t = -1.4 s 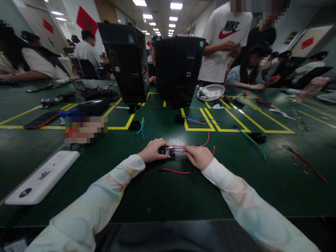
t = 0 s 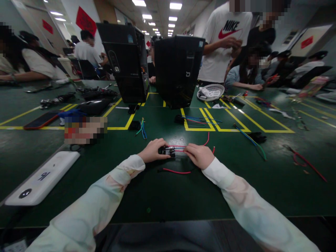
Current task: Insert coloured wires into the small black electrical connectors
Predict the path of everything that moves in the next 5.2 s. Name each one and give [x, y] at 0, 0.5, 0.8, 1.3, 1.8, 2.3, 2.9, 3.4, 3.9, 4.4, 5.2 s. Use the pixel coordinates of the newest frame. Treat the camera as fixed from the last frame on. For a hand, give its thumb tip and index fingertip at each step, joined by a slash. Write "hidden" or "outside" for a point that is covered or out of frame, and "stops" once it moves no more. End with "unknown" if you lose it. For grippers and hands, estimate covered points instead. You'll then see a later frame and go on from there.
red wire with black tip: [183, 151] [183, 149] [183, 151] [183, 153] [183, 149] [183, 151] [187, 147] [177, 164] [181, 165] stops
right hand: [185, 151]/[184, 152] [185, 150]/[184, 152] [185, 152]/[185, 154] [185, 152]/[185, 154] [185, 150]/[185, 152] [185, 152]/[186, 153] [187, 149]/[187, 150] [177, 165]/[179, 165] [184, 154]/[183, 154] [181, 149]/[180, 147] [186, 148]/[185, 149]

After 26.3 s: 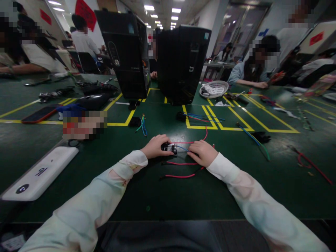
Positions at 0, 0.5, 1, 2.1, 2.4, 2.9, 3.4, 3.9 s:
right hand: [188, 152]/[190, 153] [188, 152]/[191, 153] [191, 147]/[193, 148] [190, 148]/[193, 149] [190, 148]/[192, 150] [186, 149]/[185, 150] [187, 146]/[187, 146] [187, 146]/[189, 147]

